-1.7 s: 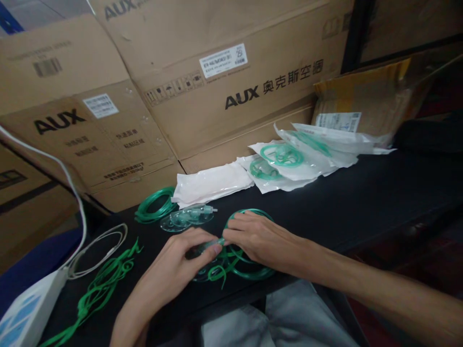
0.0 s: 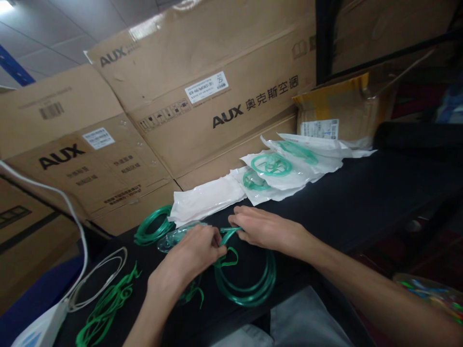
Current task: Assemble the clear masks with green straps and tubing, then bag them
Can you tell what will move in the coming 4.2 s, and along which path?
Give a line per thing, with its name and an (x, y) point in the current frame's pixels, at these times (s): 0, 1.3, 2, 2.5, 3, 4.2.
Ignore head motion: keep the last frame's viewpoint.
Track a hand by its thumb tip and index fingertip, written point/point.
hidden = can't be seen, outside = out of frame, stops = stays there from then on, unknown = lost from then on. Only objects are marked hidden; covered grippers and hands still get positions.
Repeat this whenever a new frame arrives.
coiled green tubing: (245, 269) (147, 194) (148, 224) (146, 221) (154, 225) (154, 225)
clear oxygen mask: (190, 281) (178, 288) (178, 288) (178, 288) (178, 288) (192, 246)
green elastic strap: (227, 258) (216, 263) (216, 263) (216, 263) (216, 263) (218, 237)
left hand: (221, 247)/(220, 249) (116, 184)/(129, 193) (129, 223)/(126, 224) (122, 213)/(120, 216) (139, 220)/(129, 224) (206, 253)/(190, 232)
right hand: (241, 233)/(232, 228) (249, 177)/(243, 173) (243, 198)/(242, 197) (243, 201)/(242, 204) (244, 204)/(243, 206) (199, 254)/(193, 232)

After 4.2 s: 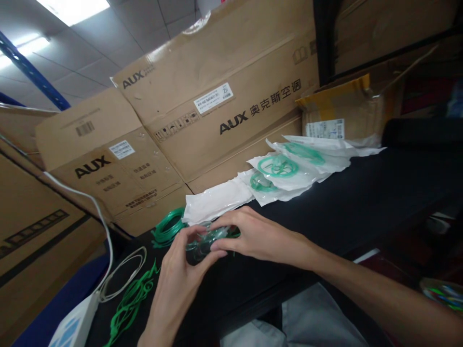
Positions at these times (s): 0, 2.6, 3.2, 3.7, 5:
clear oxygen mask: (206, 242) (228, 234) (236, 240) (247, 226) (234, 235)
green elastic strap: (229, 234) (234, 249) (239, 253) (230, 243) (227, 252)
metal nose clip: hidden (220, 233) (230, 237) hidden hidden
left hand: (219, 248)/(204, 230) (229, 247)/(231, 250) (231, 255)/(236, 258) (220, 249)/(222, 253) (228, 250)/(227, 243)
right hand: (213, 248)/(207, 229) (224, 245)/(208, 225) (241, 256)/(216, 239) (248, 239)/(232, 226) (233, 252)/(217, 232)

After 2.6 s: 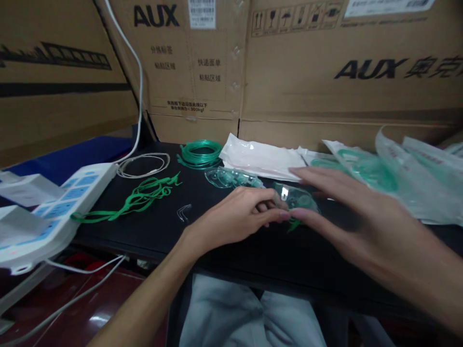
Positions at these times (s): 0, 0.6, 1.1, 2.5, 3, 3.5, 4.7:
clear oxygen mask: (295, 201) (293, 214) (326, 209) (310, 208) (308, 205) (329, 197) (332, 195)
green elastic strap: (294, 223) (293, 228) (291, 212) (297, 223) (290, 259) (255, 250) (148, 196)
metal nose clip: (284, 194) (288, 205) hidden hidden hidden hidden hidden
left hand: (291, 217)/(286, 220) (283, 225)/(285, 230) (273, 210)/(270, 215) (287, 218)/(282, 210) (282, 215)/(280, 223) (270, 215)/(270, 223) (155, 170)/(153, 158)
right hand: (292, 211)/(283, 176) (283, 230)/(267, 196) (310, 222)/(298, 196) (294, 226)/(285, 190) (290, 207)/(275, 189) (306, 196)/(296, 179) (307, 198)/(296, 174)

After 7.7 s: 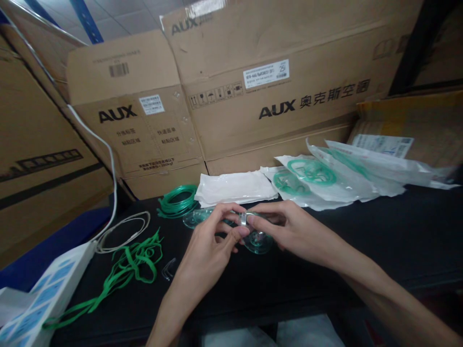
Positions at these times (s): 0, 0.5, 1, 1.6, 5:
clear oxygen mask: (255, 235) (258, 239) (250, 226) (253, 230) (222, 215)
metal nose clip: (244, 220) (245, 229) (238, 225) (236, 230) (176, 264)
left hand: (247, 227)/(244, 213) (252, 241)/(252, 217) (244, 235)/(244, 217) (240, 236)/(239, 219) unknown
right hand: (246, 220)/(237, 227) (245, 215)/(251, 228) (249, 240)/(244, 223) (250, 243)/(248, 225) unknown

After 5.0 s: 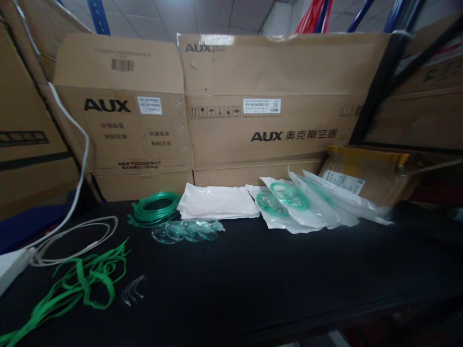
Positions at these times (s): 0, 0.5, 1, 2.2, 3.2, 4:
white and clear packaging bag: (344, 198) (344, 198) (344, 198) (338, 198) (243, 198) (203, 210)
clear mask with green strap and tubing attached: hidden hidden hidden hidden (231, 193) (190, 199)

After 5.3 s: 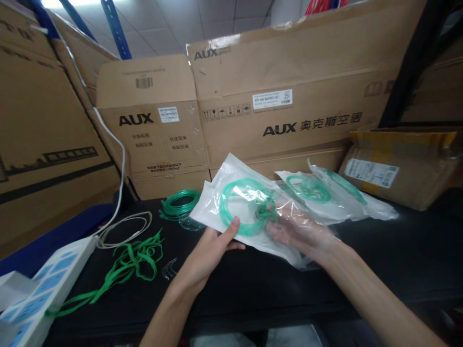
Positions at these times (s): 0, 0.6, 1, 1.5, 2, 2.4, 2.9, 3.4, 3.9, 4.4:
white and clear packaging bag: (250, 209) (235, 200) (226, 198) (233, 185) (241, 193) stops
clear mask with green strap and tubing attached: (247, 206) (258, 211) (276, 222) (355, 185) (340, 195) (332, 200) (268, 248) (254, 258) (252, 263) (250, 261)
left hand: (240, 216)/(241, 210) (200, 196)/(205, 203) (186, 196)/(193, 202) (196, 185)/(207, 190) (243, 187)/(243, 180) (243, 196)/(236, 191) (247, 172)/(242, 172) (243, 238)/(242, 242) (244, 248)/(242, 251) (248, 245)/(250, 242)
right hand: (269, 206)/(272, 212) (276, 205)/(279, 215) (287, 212)/(301, 228) (385, 171)/(387, 195) (371, 182)/(377, 209) (366, 186)/(364, 209) (280, 229)/(287, 242) (274, 219)/(274, 226) (262, 251)/(244, 229) (262, 249)/(248, 233)

